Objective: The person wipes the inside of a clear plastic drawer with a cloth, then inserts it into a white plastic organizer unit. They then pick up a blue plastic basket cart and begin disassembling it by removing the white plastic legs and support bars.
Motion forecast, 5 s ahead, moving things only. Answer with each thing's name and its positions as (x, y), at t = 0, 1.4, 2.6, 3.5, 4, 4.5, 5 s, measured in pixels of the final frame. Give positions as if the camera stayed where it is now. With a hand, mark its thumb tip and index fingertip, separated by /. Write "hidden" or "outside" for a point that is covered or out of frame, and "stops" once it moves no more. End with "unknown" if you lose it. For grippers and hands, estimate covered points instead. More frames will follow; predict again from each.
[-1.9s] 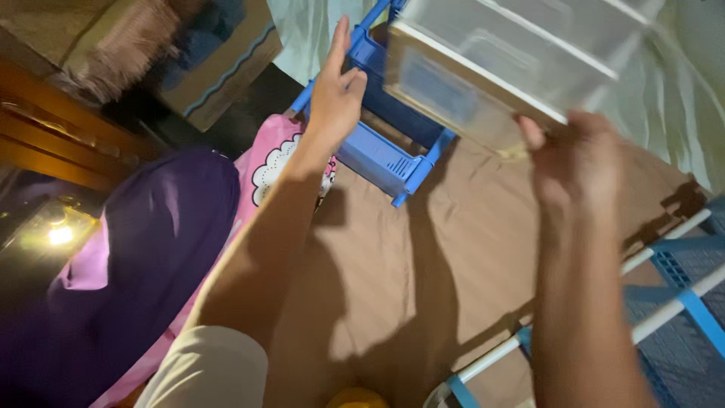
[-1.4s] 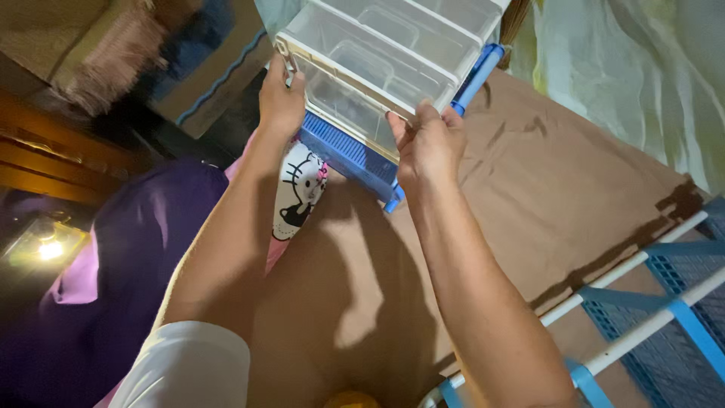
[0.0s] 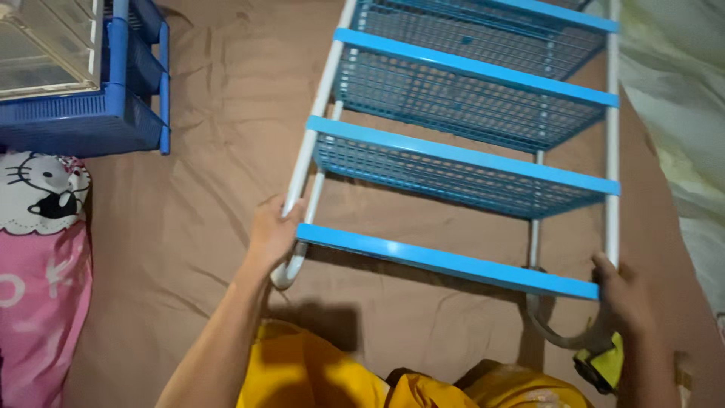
light blue tiered basket rack: (464, 130) (442, 248) (462, 207) (543, 189) (548, 174) (534, 174) (554, 179)
curved white plastic leg: (570, 340) (540, 296) (581, 264) (577, 278) (554, 271) (555, 272) (560, 269)
curved white plastic leg: (283, 278) (234, 313) (298, 222) (342, 193) stops
left hand: (301, 202)/(298, 205) (330, 221)/(319, 194) (303, 210)/(268, 197) (539, 229)/(559, 187) (558, 231)/(535, 211) (561, 231)/(530, 211) (561, 224)/(531, 203)
right hand: (596, 260)/(594, 278) (533, 239)/(550, 230) (695, 248)/(696, 246) (602, 236)/(596, 235) (583, 233)/(553, 239) (588, 233)/(557, 245) (589, 232)/(557, 240)

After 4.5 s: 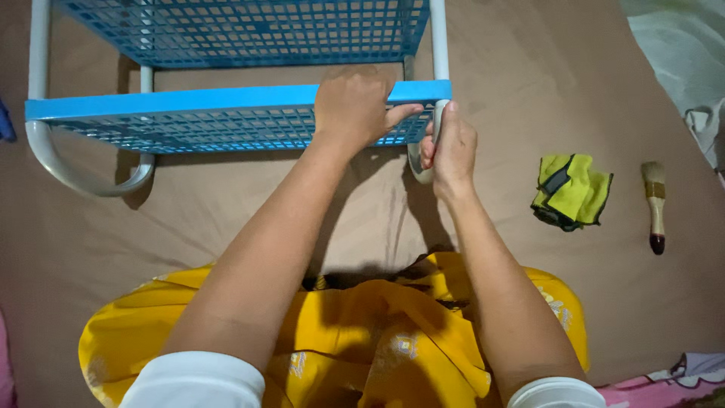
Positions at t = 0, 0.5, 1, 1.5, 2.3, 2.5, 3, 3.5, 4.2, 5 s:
light blue tiered basket rack: (240, 57) (242, 55) (236, 48) (204, 67) (204, 68) (207, 67) (216, 58) (212, 53) (204, 35) (231, 54)
curved white plastic leg: (431, 161) (430, 158) (426, 126) (347, 158) (363, 167) (374, 165) (381, 169) (387, 170) (477, 180) (483, 106)
left hand: (419, 111)/(381, 97) (415, 103)/(378, 87) (368, 138)/(345, 105) (374, 174)/(368, 172) (386, 183)/(374, 176) (357, 170)/(336, 144) (361, 112)/(342, 89) (367, 107)/(343, 82) (369, 106)/(346, 76) (424, 214)/(420, 197)
right hand: (456, 102)/(431, 128) (450, 102)/(426, 122) (418, 119)/(415, 124) (377, 137)/(384, 103) (372, 149)/(371, 129) (375, 143)/(375, 123) (407, 124)/(379, 138) (404, 115)/(387, 141) (516, 113)/(518, 118) (521, 142)/(520, 140)

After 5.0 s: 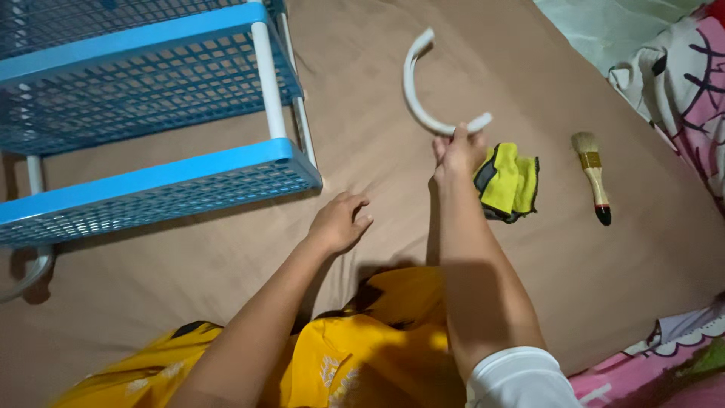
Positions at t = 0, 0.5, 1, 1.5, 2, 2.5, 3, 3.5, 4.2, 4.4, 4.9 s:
light blue tiered basket rack: (142, 102) (142, 102) (142, 102) (155, 90) (189, 65) (186, 70) (193, 48) (174, 78) (187, 79) stops
curved white plastic leg: (412, 100) (472, 82) (394, 112) (394, 112) (394, 112) (394, 112) (394, 112) (435, 102) (538, 90) (532, 86) (602, 94)
curved white plastic leg: (25, 283) (25, 283) outside outside (57, 311) (88, 302) (126, 268) (79, 280) (124, 263) stops
yellow-green cloth with black trim: (507, 181) (507, 181) (507, 181) (507, 181) (507, 181) (507, 181) (507, 181) (507, 181) (507, 181) (548, 172) (560, 203)
left hand: (370, 218)/(366, 201) (353, 197)/(354, 190) (32, 263)/(2, 270) outside/(23, 264) (172, 266)/(186, 262) (157, 249)/(176, 238) (160, 216)/(180, 214) (203, 191)/(163, 151) (318, 194)/(319, 165) (383, 198)/(385, 175) (368, 208)/(366, 192)
right hand: (462, 127)/(462, 124) (468, 140)/(470, 130) (335, 163)/(349, 145) (351, 94)/(365, 87) (259, 178)/(259, 178) (187, 164)/(253, 126) (217, 133)/(272, 101) (388, 150)/(397, 132) (498, 155)/(495, 149) (495, 159)/(494, 151) (561, 175)/(569, 167)

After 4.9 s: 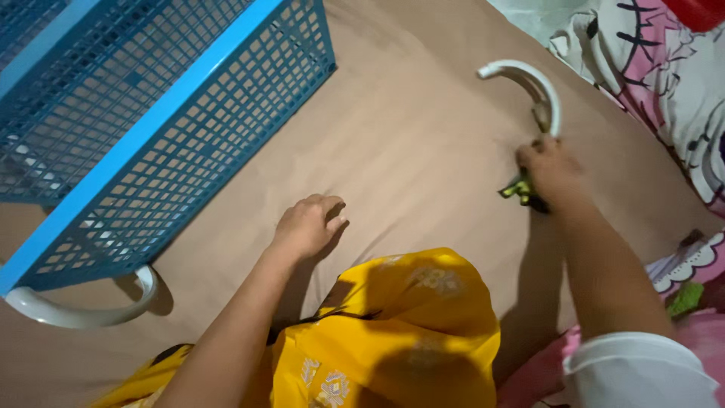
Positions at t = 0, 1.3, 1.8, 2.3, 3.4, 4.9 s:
light blue tiered basket rack: (130, 113) (130, 113) (129, 120) (64, 154) (120, 118) (125, 115)
curved white plastic leg: (542, 85) (453, 78) stops
curved white plastic leg: (82, 316) (82, 316) (105, 315) (114, 307) (117, 310) (131, 290)
yellow-green cloth with black trim: (523, 189) (547, 186) stops
left hand: (344, 220)/(340, 206) (87, 294)/(78, 287) (125, 295)/(156, 273) (135, 291)/(158, 270) (56, 179)/(92, 183) (35, 207)/(88, 182)
right hand: (519, 163)/(525, 155) (311, 183)/(312, 156) (185, 174)/(219, 147) (200, 192)/(218, 175) (121, 240)/(147, 263) (147, 266)/(160, 266)

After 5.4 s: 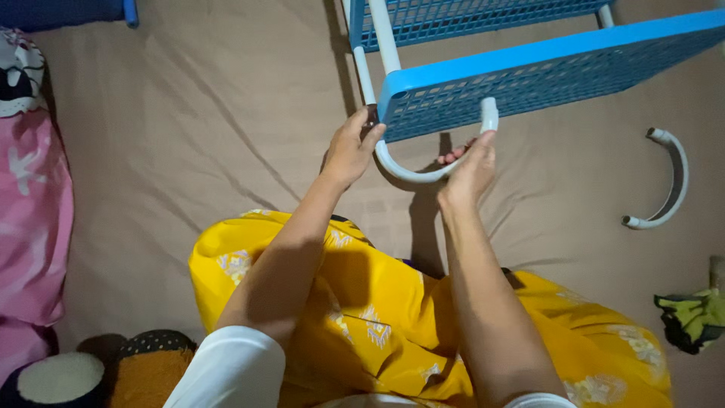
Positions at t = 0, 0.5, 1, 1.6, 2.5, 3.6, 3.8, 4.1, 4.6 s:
light blue tiered basket rack: (521, 34) (526, 36) (531, 32) (514, 38) (498, 24) (467, 66) (463, 73) (442, 72) (438, 84)
curved white plastic leg: (431, 176) (451, 160) (425, 164) (443, 167) (632, 212) (640, 241) stops
left hand: (383, 128)/(379, 114) (382, 116)/(381, 104) (382, 126)/(381, 110) (374, 130)/(371, 114) (440, 183)/(443, 167) (429, 196)/(425, 166) (441, 200)/(426, 175) (414, 176)/(394, 163) (552, 240)/(543, 206)
right hand: (495, 131)/(470, 139) (432, 147)/(444, 143) (399, 166)/(412, 163) (410, 165)/(413, 169) (650, 202)/(653, 198) (619, 183)/(599, 188) (621, 185)/(596, 189) (609, 196)/(575, 187) (599, 188)/(558, 183)

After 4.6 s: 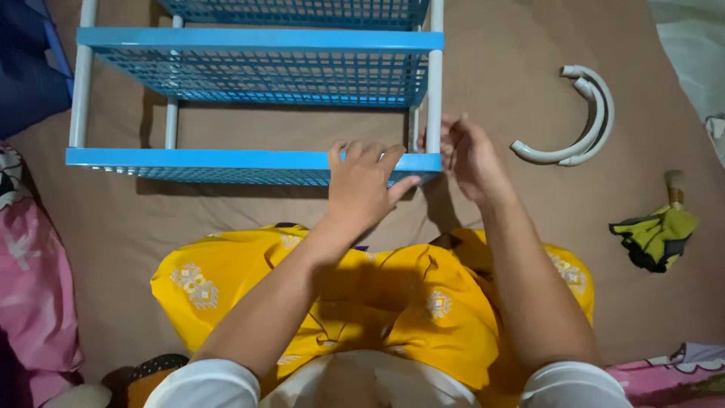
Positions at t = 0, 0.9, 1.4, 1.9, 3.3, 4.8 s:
light blue tiered basket rack: (261, 68) (266, 73) (268, 71) (268, 71) (330, 53) (328, 45)
left hand: (415, 181)/(400, 151) (425, 184)/(407, 167) (423, 184)/(406, 165) (423, 184)/(408, 160) (197, 122)/(163, 106) (225, 102)/(250, 129)
right hand: (464, 116)/(432, 122) (441, 69)/(425, 96) (438, 70)/(422, 96) (427, 143)/(420, 153) (373, 131)/(425, 127) (265, 203)/(289, 191)

